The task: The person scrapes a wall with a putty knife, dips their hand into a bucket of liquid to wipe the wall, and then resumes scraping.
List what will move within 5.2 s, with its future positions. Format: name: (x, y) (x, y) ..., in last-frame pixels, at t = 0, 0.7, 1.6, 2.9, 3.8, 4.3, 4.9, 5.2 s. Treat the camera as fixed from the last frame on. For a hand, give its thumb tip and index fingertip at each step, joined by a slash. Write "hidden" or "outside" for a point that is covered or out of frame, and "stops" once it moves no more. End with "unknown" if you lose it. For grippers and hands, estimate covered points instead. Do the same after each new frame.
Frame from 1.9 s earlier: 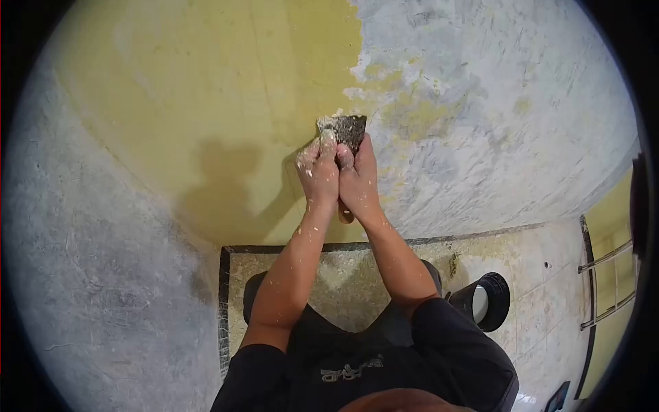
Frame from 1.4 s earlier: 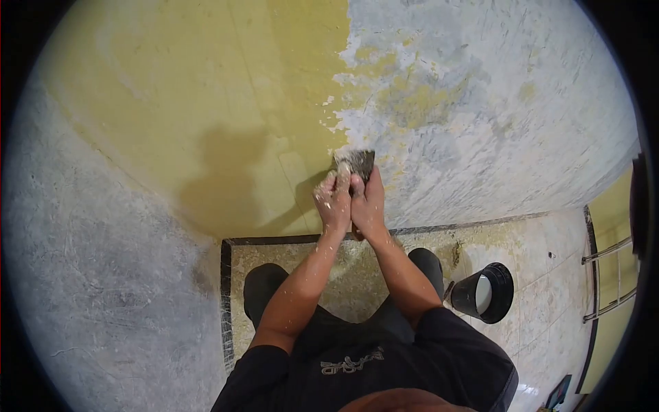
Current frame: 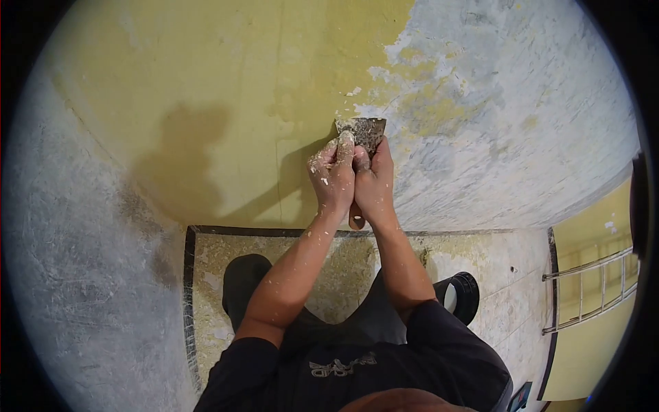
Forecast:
putty knife with wooden handle: (360, 146) (355, 187) (361, 195) (450, 241) (443, 310) (430, 307) (431, 309) (425, 310)
left hand: (347, 140)/(354, 150) (342, 181)/(349, 192) (351, 191)/(356, 194) (355, 172)/(346, 142) (436, 315)/(438, 310) (415, 317)/(412, 315) (413, 307)/(415, 301) (377, 304)/(379, 297)
right hand: (357, 151)/(360, 138) (352, 190)/(352, 179) (359, 195)/(362, 187) (448, 245)/(447, 240) (445, 307)/(443, 304) (431, 309)/(429, 306) (434, 310)/(434, 310) (427, 313)/(425, 313)

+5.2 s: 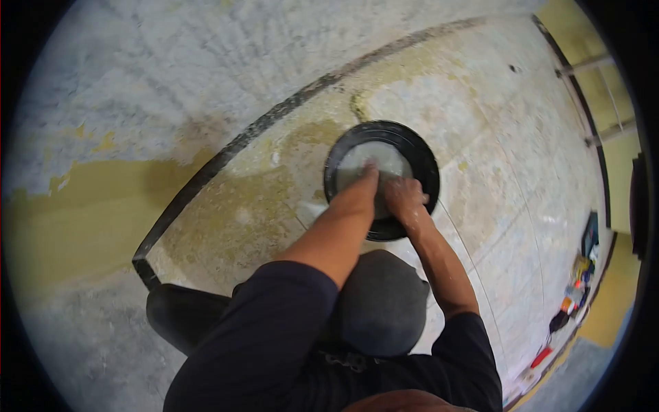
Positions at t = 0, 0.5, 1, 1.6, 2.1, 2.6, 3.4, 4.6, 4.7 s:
putty knife with wooden handle: (386, 188) (391, 188) (417, 140) (222, 167) (87, 128) (141, 132) (137, 138) (136, 148) (125, 150)
left hand: (347, 195)/(345, 185) (396, 150)/(387, 152) (334, 152)/(324, 103) (189, 194)/(181, 165) (176, 185)/(176, 165) (121, 140)/(145, 121) (122, 142)/(144, 130) (123, 155)/(146, 141) (118, 156)/(131, 143)
right hand: (391, 193)/(392, 192) (405, 191)/(403, 180) (413, 152)/(421, 137) (213, 175)/(226, 159) (76, 150)/(102, 120) (127, 136)/(140, 129) (127, 139)/(133, 143) (128, 148)/(138, 147) (113, 159)/(128, 149)

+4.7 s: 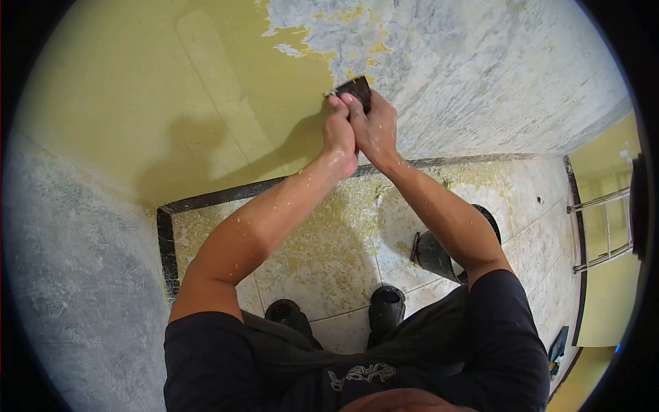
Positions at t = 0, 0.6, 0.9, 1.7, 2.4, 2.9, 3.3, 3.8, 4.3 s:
putty knife with wooden handle: (356, 103) (343, 98) (355, 104) (357, 129) (351, 134) (340, 124) (363, 136) (351, 118) (356, 116)
left hand: (341, 100)/(359, 103) (329, 99)/(348, 101) (337, 103)/(355, 104) (341, 123)/(358, 125) (337, 131)/(354, 139) (326, 123)/(343, 126) (344, 129)/(362, 140) (342, 120)/(356, 123) (335, 105)/(360, 120)
right hand: (346, 98)/(356, 105) (337, 96)/(348, 104) (346, 101)/(354, 105) (350, 126)/(357, 129) (350, 137)/(352, 136) (340, 126)/(344, 124) (355, 135)/(360, 130) (353, 126)/(358, 123) (352, 115)/(354, 115)

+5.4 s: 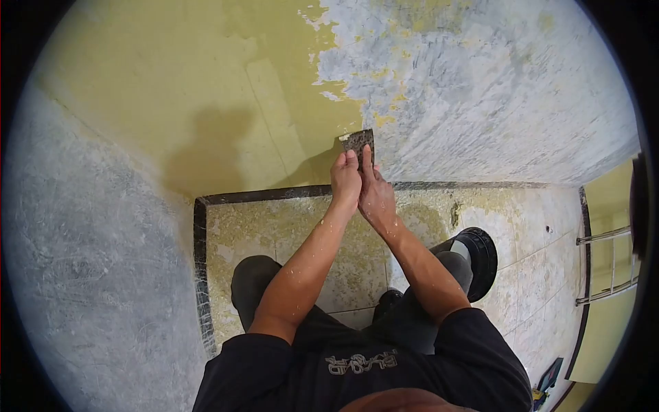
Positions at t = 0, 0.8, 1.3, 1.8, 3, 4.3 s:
putty knife with wooden handle: (359, 151) (362, 151) (365, 141) (360, 134) (365, 139) (362, 134)
left hand: (351, 151)/(356, 153) (350, 144)/(361, 156) (358, 136)/(365, 146) (346, 127)/(354, 139) (357, 137)/(366, 151) (353, 134)/(366, 146)
right hand: (358, 179)/(371, 147) (353, 178)/(367, 146) (355, 170)/(371, 137) (351, 161)/(366, 125) (354, 169)/(371, 135) (355, 168)/(367, 133)

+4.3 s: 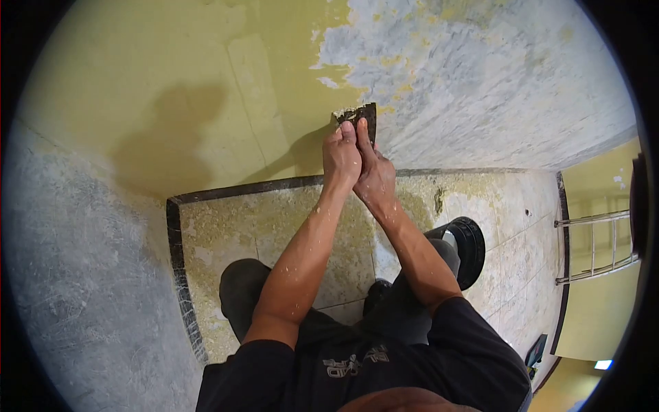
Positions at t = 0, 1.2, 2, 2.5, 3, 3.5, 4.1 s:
putty knife with wooden handle: (357, 126) (359, 125) (362, 129) (352, 117) (344, 106) (339, 87) (354, 137)
left hand: (347, 125)/(359, 137) (347, 121)/(353, 139) (352, 121)/(362, 134) (341, 112)/(352, 123) (333, 103)/(347, 122) (327, 86)/(343, 101) (344, 128)/(350, 140)
right hand: (350, 163)/(365, 125) (351, 155)/(363, 119) (359, 153)/(365, 118) (345, 151)/(353, 109) (332, 149)/(350, 100) (328, 131)/(343, 81) (346, 166)/(358, 130)

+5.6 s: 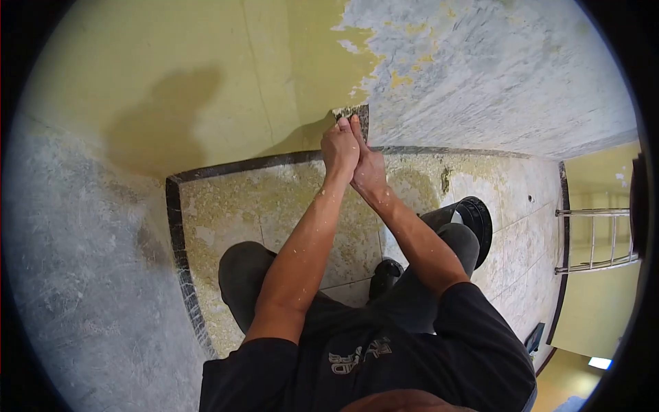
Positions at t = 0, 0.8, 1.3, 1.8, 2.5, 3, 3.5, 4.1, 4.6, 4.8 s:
putty knife with wooden handle: (353, 123) (353, 120) (356, 104) (363, 117) (359, 114) (355, 107) (366, 113) stops
left hand: (341, 119)/(347, 131) (345, 117)/(353, 126) (347, 99)/(357, 111) (352, 114)/(358, 121) (350, 109)/(356, 119) (346, 108)/(354, 112) (356, 110)/(363, 122) (360, 111)/(367, 122) (356, 116)/(366, 124) (357, 112)/(360, 124)
right hand: (343, 154)/(354, 118) (349, 147)/(358, 113) (352, 134)/(360, 101) (360, 147)/(367, 113) (358, 140)/(362, 111) (354, 137)/(359, 105) (365, 141)/(371, 109) stops

